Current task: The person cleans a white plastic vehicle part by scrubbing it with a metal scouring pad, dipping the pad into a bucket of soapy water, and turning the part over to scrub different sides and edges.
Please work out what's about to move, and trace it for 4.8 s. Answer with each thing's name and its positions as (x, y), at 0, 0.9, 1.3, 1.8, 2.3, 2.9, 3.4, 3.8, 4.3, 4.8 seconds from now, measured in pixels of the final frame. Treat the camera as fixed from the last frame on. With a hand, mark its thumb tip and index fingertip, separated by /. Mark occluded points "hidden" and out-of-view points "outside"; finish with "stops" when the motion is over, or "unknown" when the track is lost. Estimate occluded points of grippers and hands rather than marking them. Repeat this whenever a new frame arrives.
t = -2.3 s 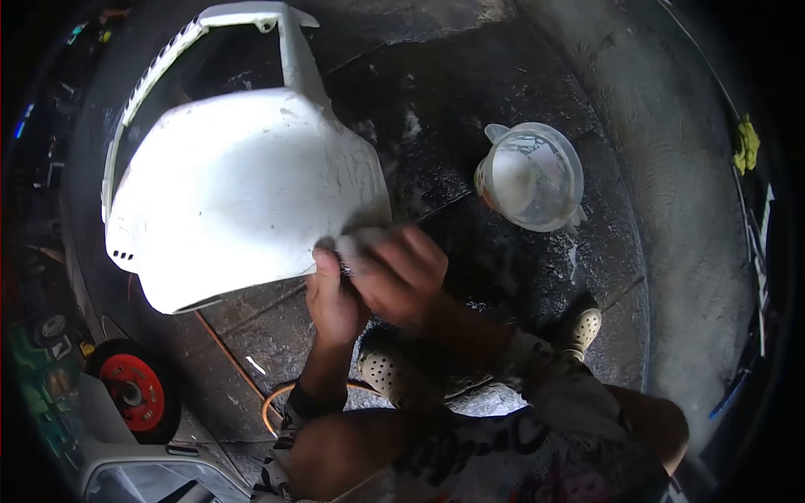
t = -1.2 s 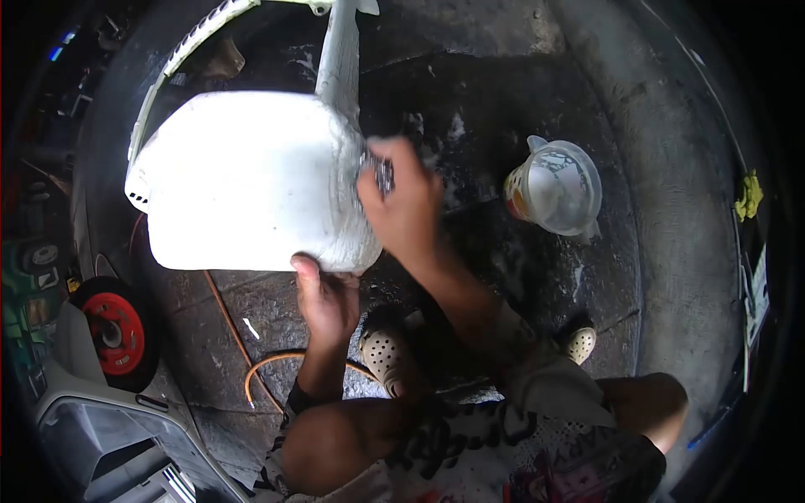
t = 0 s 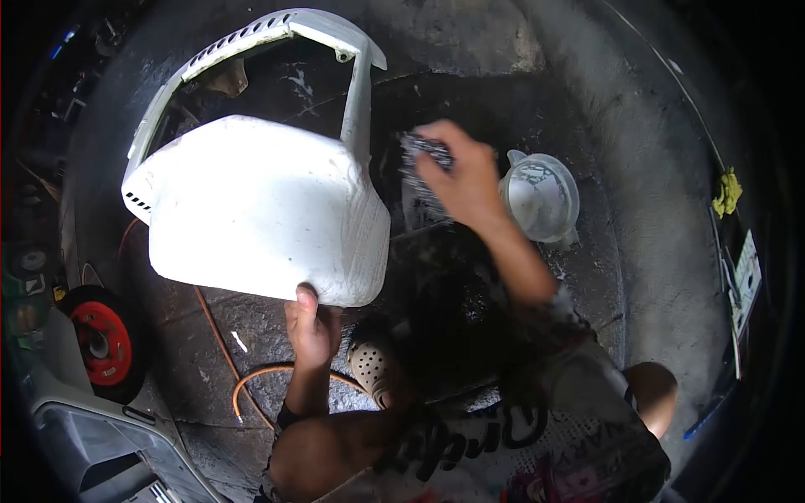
white plastic vehicle body panel: (258, 189) (226, 197) (200, 191) (198, 206) (221, 213) (246, 224) (246, 237) (272, 237) (270, 256) (285, 230)
metal scouring pad: (428, 153) (543, 209) (289, 181) (307, 259) (252, 176) (265, 205) (329, 205) (368, 202) (371, 201) (391, 204)
left hand: (288, 286)/(317, 265) (249, 291)/(255, 248) (200, 281)/(228, 214) (223, 232)/(246, 182) (287, 280)/(312, 242) (332, 294)/(351, 268) (343, 302)/(349, 288) (200, 301)/(250, 268) (273, 328)/(243, 334) (245, 300)/(221, 287)
right hand: (418, 155)/(423, 135) (528, 212)/(515, 193) (285, 188)/(273, 165) (310, 271)/(287, 256) (264, 197)/(247, 186) (270, 213)/(248, 198) (324, 212)/(311, 192) (362, 206)/(358, 184) (364, 207)/(359, 184) (383, 207)/(382, 186)

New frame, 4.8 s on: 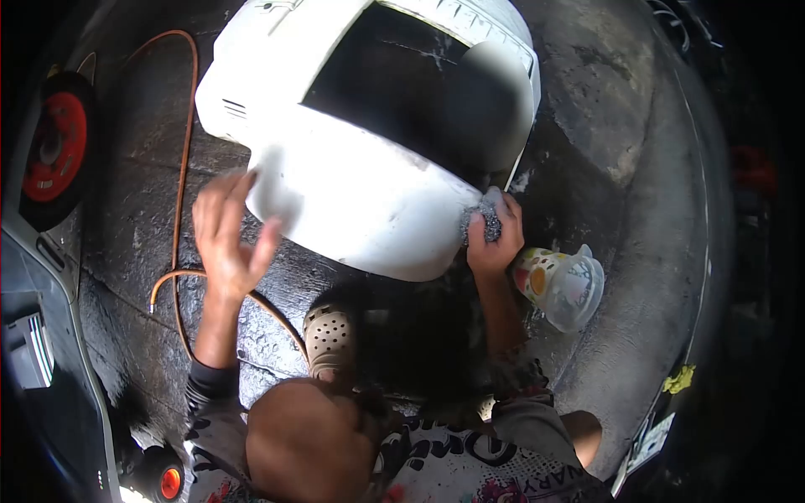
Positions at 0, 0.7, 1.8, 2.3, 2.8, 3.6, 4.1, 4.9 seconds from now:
white plastic vehicle body panel: (358, 157) (370, 160) hidden hidden (348, 169) (407, 191) stops
metal scouring pad: (487, 219) (445, 178) hidden hidden (444, 164) (495, 198) (500, 192) (501, 188)
left hand: (275, 212)/(252, 176) (343, 126)/(336, 111) unknown
right hand: (475, 215)/(492, 199) (442, 185)/(444, 167) unknown

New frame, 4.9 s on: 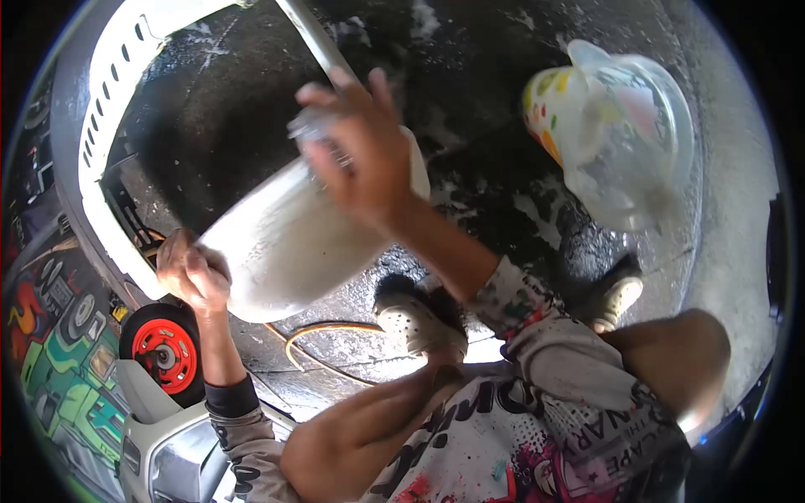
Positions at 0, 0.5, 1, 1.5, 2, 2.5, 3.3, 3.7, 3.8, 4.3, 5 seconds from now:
white plastic vehicle body panel: (289, 220) (317, 192) (267, 208) (247, 179) (266, 200) (267, 179) (285, 161) (274, 164) stops
metal scouring pad: (321, 135) (197, 182) (496, 236) (570, 102) (517, 316) (329, 188) (394, 74) (364, 122) (402, 60) (421, 103) (422, 156)
left hand: (195, 249)/(192, 237) (196, 242)/(192, 233) (229, 228)/(190, 239) (194, 163)/(179, 198) (205, 216)/(211, 240) (209, 212)/(217, 235) (211, 216)/(206, 236) stops
right hand: (281, 151)/(280, 145) (212, 204)/(216, 182) (476, 224)/(507, 189) (569, 127)/(570, 108) (485, 350)/(482, 308) (323, 162)/(344, 156) (367, 97)/(380, 83) (364, 104)/(368, 91) (382, 84)/(385, 74) (407, 106)/(411, 96) (421, 150)/(428, 152)

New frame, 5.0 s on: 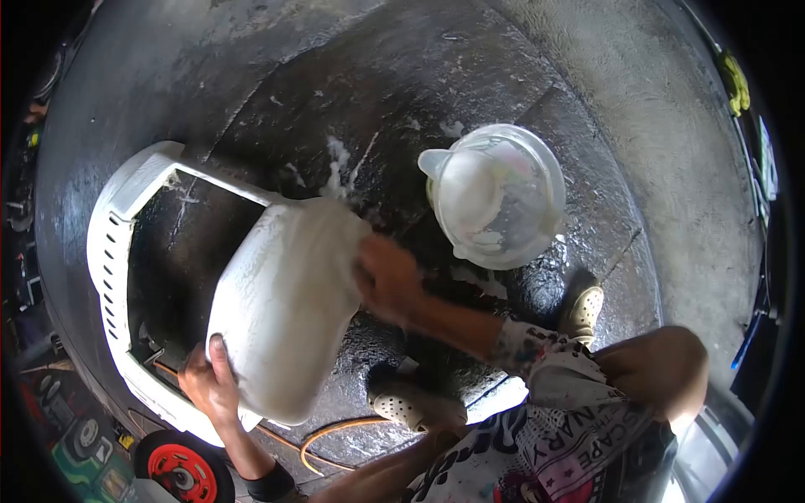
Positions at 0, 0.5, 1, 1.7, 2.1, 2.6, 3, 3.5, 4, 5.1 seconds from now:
white plastic vehicle body panel: (258, 296) (253, 314) (249, 362) (245, 377) (246, 376) (243, 363) (246, 370) (248, 362) (216, 308) (220, 352)
metal scouring pad: (358, 267) (352, 247) (297, 291) (295, 224) (301, 258) (303, 211) (298, 245) (293, 235) (472, 188) (237, 302)
left hand: (215, 336)/(213, 351) (220, 335)/(213, 359) (223, 340)/(217, 364) (223, 350)/(226, 367) (221, 344)/(223, 366) (222, 343)/(220, 367) (224, 345)/(222, 369) (224, 342)/(223, 363) (154, 262)/(165, 290) (244, 363)/(209, 341)
right hand: (357, 262)/(362, 262) (335, 267)/(342, 268) (282, 267)/(279, 255) (287, 240)/(287, 227) (291, 255)/(288, 242) (298, 219)/(298, 209) (294, 246)/(299, 235) (287, 255)/(293, 242) (466, 194)/(460, 172) (252, 305)/(225, 282)

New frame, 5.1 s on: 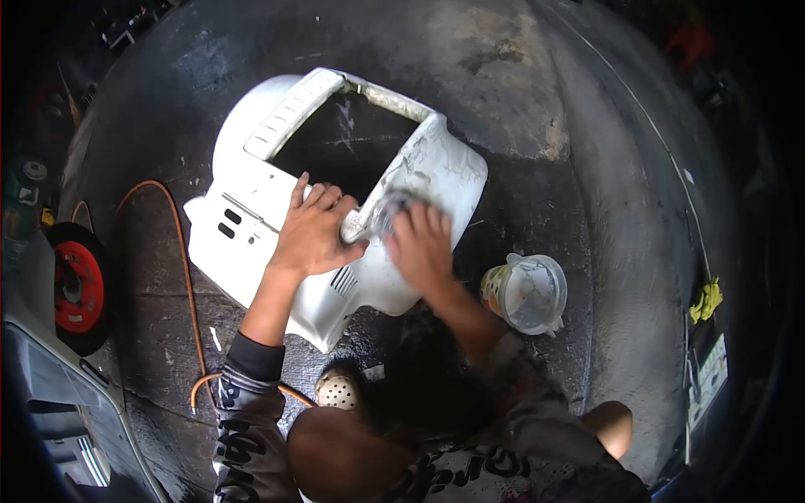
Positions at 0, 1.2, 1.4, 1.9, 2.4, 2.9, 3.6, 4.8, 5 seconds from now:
white plastic vehicle body panel: (352, 220) (365, 223) (370, 221) (365, 229) (362, 258) (358, 261) (364, 238) (364, 211) (367, 207)
metal scouring pad: (394, 211) (423, 125) (423, 145) (403, 171) (398, 185) (386, 222) (413, 240) (388, 218) (383, 232)
left hand: (361, 241)/(351, 209) (351, 239)/(349, 211) (351, 234)/(348, 209) (355, 225)/(347, 208) (354, 226)/(349, 209) (359, 222)/(348, 212) (353, 225)/(352, 213) stops
right hand: (396, 221)/(406, 197) (415, 136)/(418, 128) (415, 145)/(421, 136) (394, 182)/(405, 171) (388, 193)/(398, 183) (381, 212)/(391, 203) (405, 251)/(421, 227) (383, 214)/(389, 197) (378, 236)/(382, 222)

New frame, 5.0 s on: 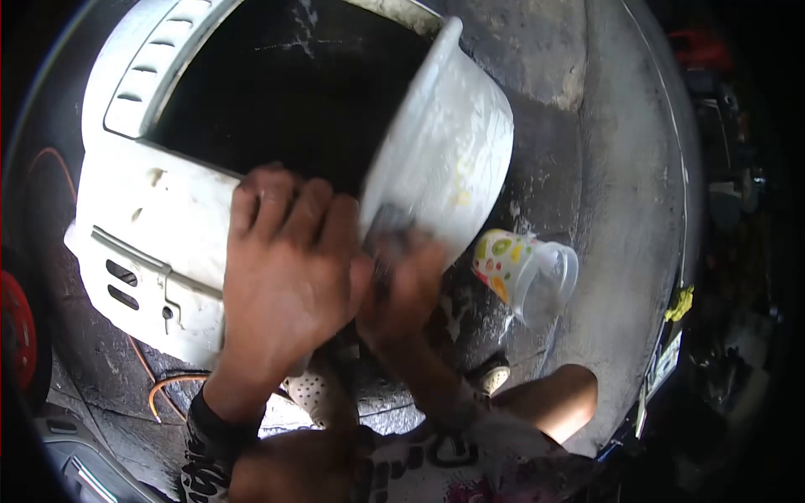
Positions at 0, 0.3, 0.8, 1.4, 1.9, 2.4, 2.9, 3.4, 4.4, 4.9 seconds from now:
white plastic vehicle body panel: (371, 201) (360, 204) (218, 214) (222, 222) (355, 228) (367, 182) (380, 112) (278, 146) (274, 186) (274, 173)
metal scouring pad: (390, 235) (394, 239) (448, 136) (445, 168) (488, 223) (491, 256) (477, 152) (473, 33) (470, 58) (457, 126)
left hand: (349, 249)/(337, 222) (344, 246)/(334, 211) (358, 240)/(332, 223) (356, 247)/(332, 225) (361, 244)/(334, 223) (469, 80)/(411, 66) (443, 10)/(405, 21) (435, 9)/(405, 23) (427, 24)/(407, 40) (431, 22)/(407, 40)
right hand: (379, 238)/(388, 218) (377, 222)/(389, 197) (427, 129)/(444, 107) (462, 152)/(467, 124) (478, 231)/(501, 214) (465, 261)/(509, 233) (469, 166)/(491, 143) (465, 44)/(486, 42) (456, 68)/(478, 76) (443, 99)/(465, 99)

